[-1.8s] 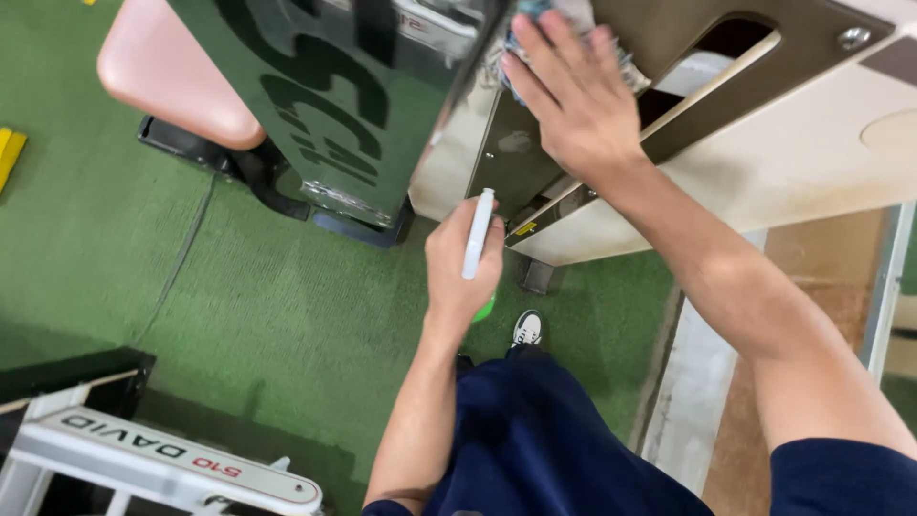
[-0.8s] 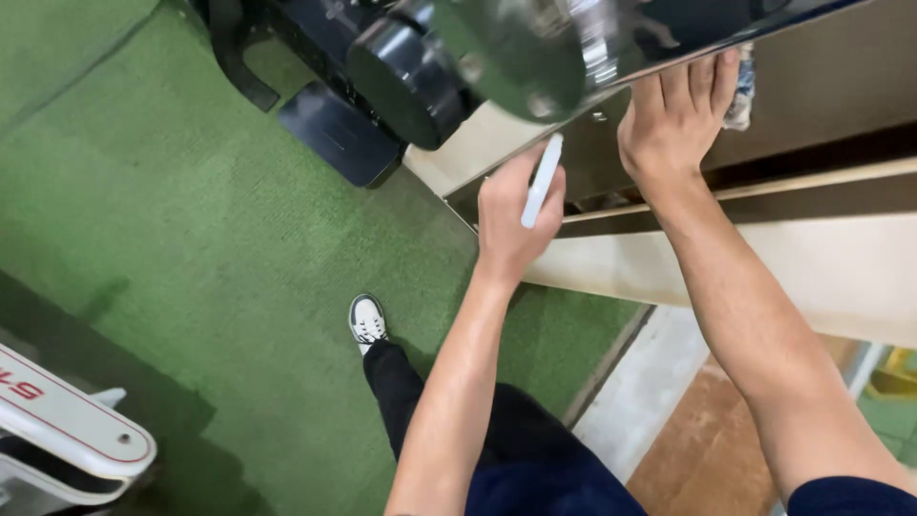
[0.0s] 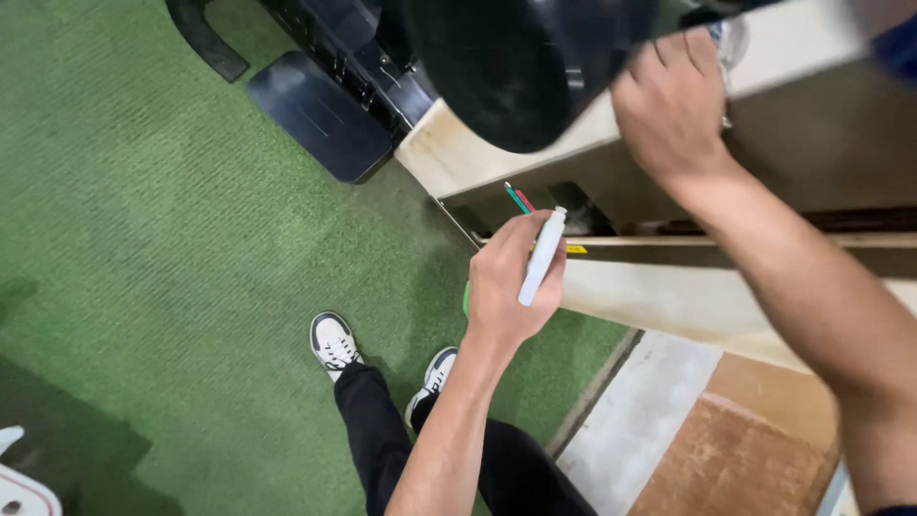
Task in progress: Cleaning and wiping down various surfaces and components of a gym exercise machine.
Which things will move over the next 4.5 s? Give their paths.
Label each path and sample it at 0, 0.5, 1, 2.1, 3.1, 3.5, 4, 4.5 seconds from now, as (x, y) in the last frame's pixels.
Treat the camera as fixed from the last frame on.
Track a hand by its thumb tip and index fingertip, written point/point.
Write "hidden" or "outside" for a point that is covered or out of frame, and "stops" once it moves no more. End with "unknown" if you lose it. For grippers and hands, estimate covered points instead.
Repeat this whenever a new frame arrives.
green spray bottle with white trigger head: (540, 261) (473, 267) (451, 259) (404, 232) (408, 229) (440, 281) (583, 337) (908, 373)
blue and grey patterned cleaning rag: (719, 43) (558, 161) (475, 138) (456, 153) (438, 179) (494, 185) (630, 191) (859, 147)
left hand: (559, 242)/(550, 213) (483, 250)/(476, 230) (459, 243)/(453, 225) (407, 220)/(406, 211) (411, 218)/(408, 206) (445, 267)/(439, 253) (597, 318)/(586, 296) outside
right hand: (611, 79)/(609, 61) (543, 186)/(533, 170) (471, 160)/(447, 135) (458, 173)/(440, 157) (436, 198)/(431, 190) (491, 209)/(481, 192) (642, 234)/(615, 210) (842, 227)/(831, 161)

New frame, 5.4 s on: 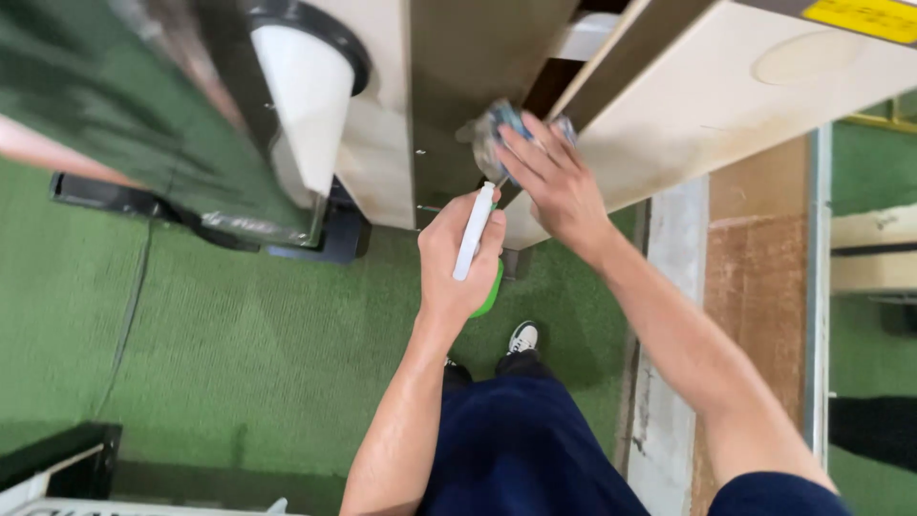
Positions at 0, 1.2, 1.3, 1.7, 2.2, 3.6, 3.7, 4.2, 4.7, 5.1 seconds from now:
green spray bottle with white trigger head: (471, 241) (731, 209) (722, 217) (672, 236) (644, 238) (594, 271) (592, 268) (602, 226) (565, 260) (544, 278)
blue and grey patterned cleaning rag: (509, 136) (881, 24) (799, 23) (671, 147) (628, 117) (605, 118) (579, 164) (651, 212) (571, 180) (568, 218)
left hand: (496, 214)/(492, 194) (747, 186)/(736, 161) (737, 191)/(726, 172) (688, 212)/(679, 193) (659, 214)/(645, 195) (602, 256)/(595, 242) (601, 254)/(592, 240) (607, 215)/(600, 211) (568, 246)/(558, 236) (546, 265)/(536, 257)
right hand: (547, 173)/(498, 147) (824, 97)/(830, 54) (749, 72)/(756, 38) (678, 173)/(652, 156) (630, 143)/(603, 126) (607, 149)/(580, 139) (595, 155)/(555, 157) (660, 241)/(643, 238) (572, 199)/(548, 192) (580, 224)/(560, 222)

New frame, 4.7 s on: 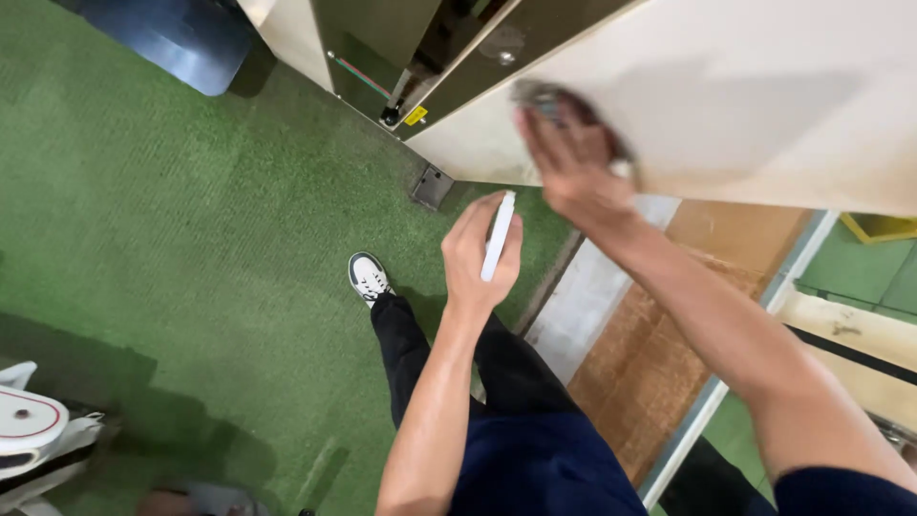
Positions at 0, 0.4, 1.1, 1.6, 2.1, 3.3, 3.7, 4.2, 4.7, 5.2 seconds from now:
green spray bottle with white trigger head: (497, 239) (458, 246) (444, 233) (438, 227) (429, 232) (409, 226) (405, 231) (436, 224) (445, 219) (430, 225)
blue and grey patterned cleaning rag: (566, 115) (531, 171) (482, 163) (444, 122) (465, 158) (417, 153) (447, 170) (474, 223) (439, 188) (427, 214)
left hand: (512, 221)/(505, 196) (469, 229)/(459, 210) (451, 221)/(444, 204) (440, 224)/(436, 203) (431, 228)/(427, 209) (411, 225)/(406, 211) (407, 230)/(403, 219) (437, 222)/(434, 215) (447, 216)/(444, 208) (433, 220)/(429, 215)
right hand: (552, 146)/(523, 116) (541, 186)/(518, 171) (492, 188)/(473, 170) (457, 145)/(431, 133) (477, 177)/(456, 163) (419, 167)/(406, 154) (455, 182)/(447, 174) (456, 235)/(456, 228) (443, 199)/(441, 184) (431, 229)/(426, 215)

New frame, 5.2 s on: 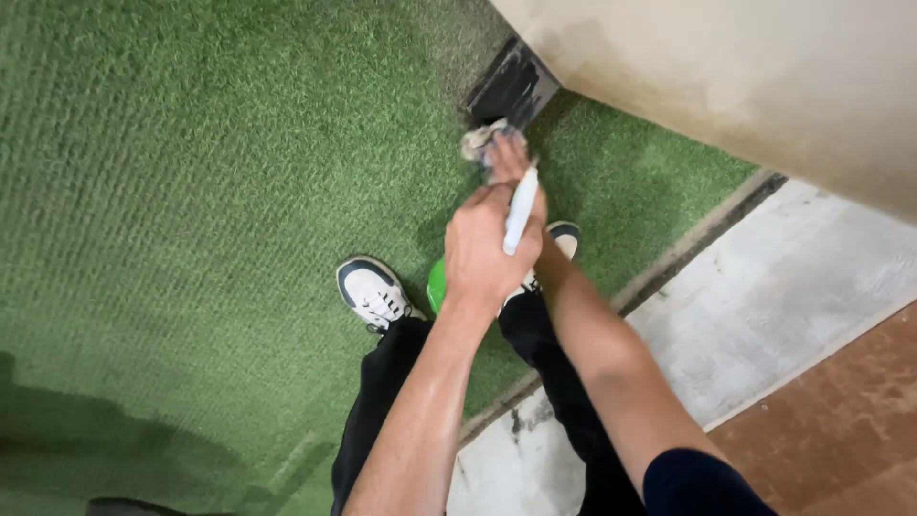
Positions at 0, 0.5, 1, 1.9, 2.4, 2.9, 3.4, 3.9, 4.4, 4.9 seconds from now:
green spray bottle with white trigger head: (517, 218) (497, 222) (498, 220) (470, 306) hidden hidden hidden hidden hidden hidden
blue and grey patterned cleaning rag: (490, 143) (496, 59) (498, 64) (500, 161) outside hidden hidden hidden hidden hidden
left hand: (531, 208)/(518, 186) (503, 220)/(499, 181) (505, 220)/(500, 185) (481, 306)/(476, 258) unknown
right hand: (494, 176)/(488, 146) (491, 91)/(495, 48) (498, 89)/(509, 58) (527, 180)/(511, 159) outside unknown

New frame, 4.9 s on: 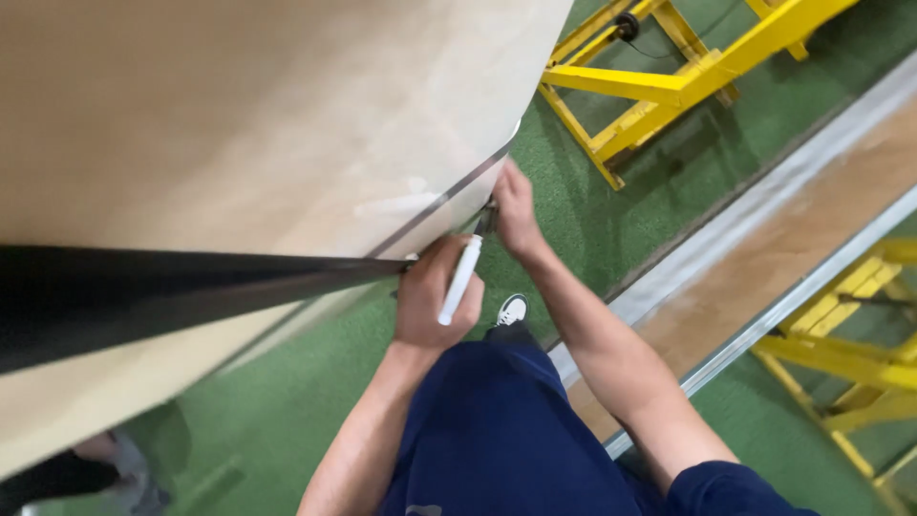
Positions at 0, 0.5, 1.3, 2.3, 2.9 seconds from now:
green spray bottle with white trigger head: (458, 282) (435, 304) (367, 347) (398, 322) (423, 305)
blue and grey patterned cleaning rag: (487, 216) (492, 208) (444, 228) (474, 224) (471, 226)
left hand: (466, 270)/(472, 241) (444, 294)/(446, 260) (379, 340)/(389, 305) (403, 320)/(410, 290) (428, 303)/(434, 282)
right hand: (498, 167)/(475, 161) (509, 236)/(499, 150) (429, 272)/(470, 219) (452, 245)/(492, 219) (459, 242)/(492, 215)

